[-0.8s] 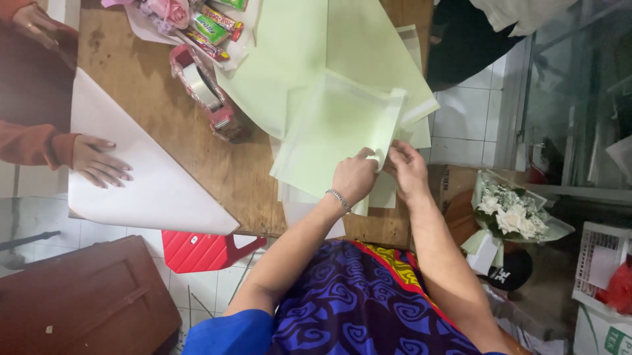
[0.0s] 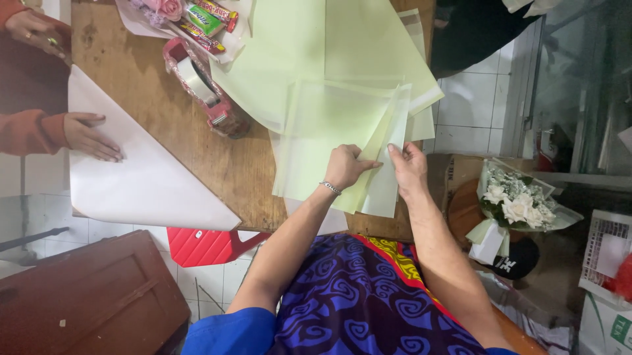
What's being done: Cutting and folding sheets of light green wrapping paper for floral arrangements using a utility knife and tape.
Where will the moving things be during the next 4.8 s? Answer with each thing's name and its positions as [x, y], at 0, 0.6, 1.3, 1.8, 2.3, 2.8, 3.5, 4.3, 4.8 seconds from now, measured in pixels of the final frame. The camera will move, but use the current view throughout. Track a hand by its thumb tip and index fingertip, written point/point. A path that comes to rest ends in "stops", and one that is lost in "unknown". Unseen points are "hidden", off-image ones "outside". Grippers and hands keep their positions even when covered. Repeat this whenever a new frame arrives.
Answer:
left hand: [374, 165]/[363, 162] [376, 159]/[376, 157] [381, 153]/[379, 148] [381, 141]/[367, 141] [376, 139]/[374, 141] [377, 139]/[375, 141] [375, 137]/[377, 141] [371, 137]/[376, 140] [367, 138]/[375, 139]
right hand: [390, 145]/[392, 146] [391, 148]/[395, 135] [388, 144]/[384, 149] [377, 148]/[380, 148] [376, 150]/[382, 143] [380, 148]/[383, 144] [377, 147]/[381, 144] stops

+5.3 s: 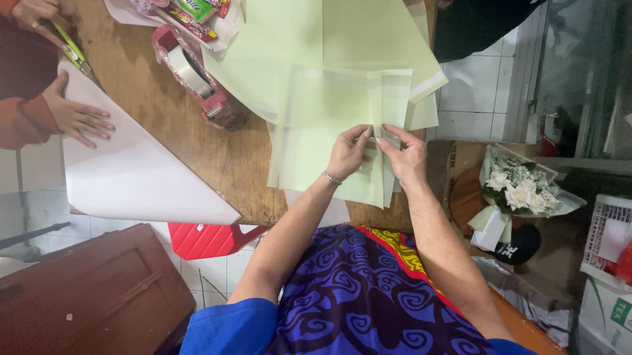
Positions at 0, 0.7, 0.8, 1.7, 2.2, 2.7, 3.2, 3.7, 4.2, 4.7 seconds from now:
translucent pale green wrapping sheet: [331, 134] [321, 138] [290, 145] [249, 198] [237, 193] [230, 197] [215, 201] [237, 188] [283, 171] [334, 172]
stack of light green wrapping sheets: [350, 133] [377, 125] [374, 100] [345, 11] [355, 7] [336, 8] [318, 8] [297, 1] stops
left hand: [370, 130]/[378, 131] [307, 138]/[313, 135] [255, 151]/[260, 147] [203, 214]/[206, 219] [187, 212]/[186, 217] [182, 213]/[181, 216] [173, 214]/[173, 217] [208, 272]/[199, 272] [229, 184]/[235, 170] [375, 204]/[366, 209]
right hand: [375, 138]/[385, 126] [397, 132]/[402, 132] [380, 92]/[387, 87] [375, 2]/outside [385, 3]/outside unknown

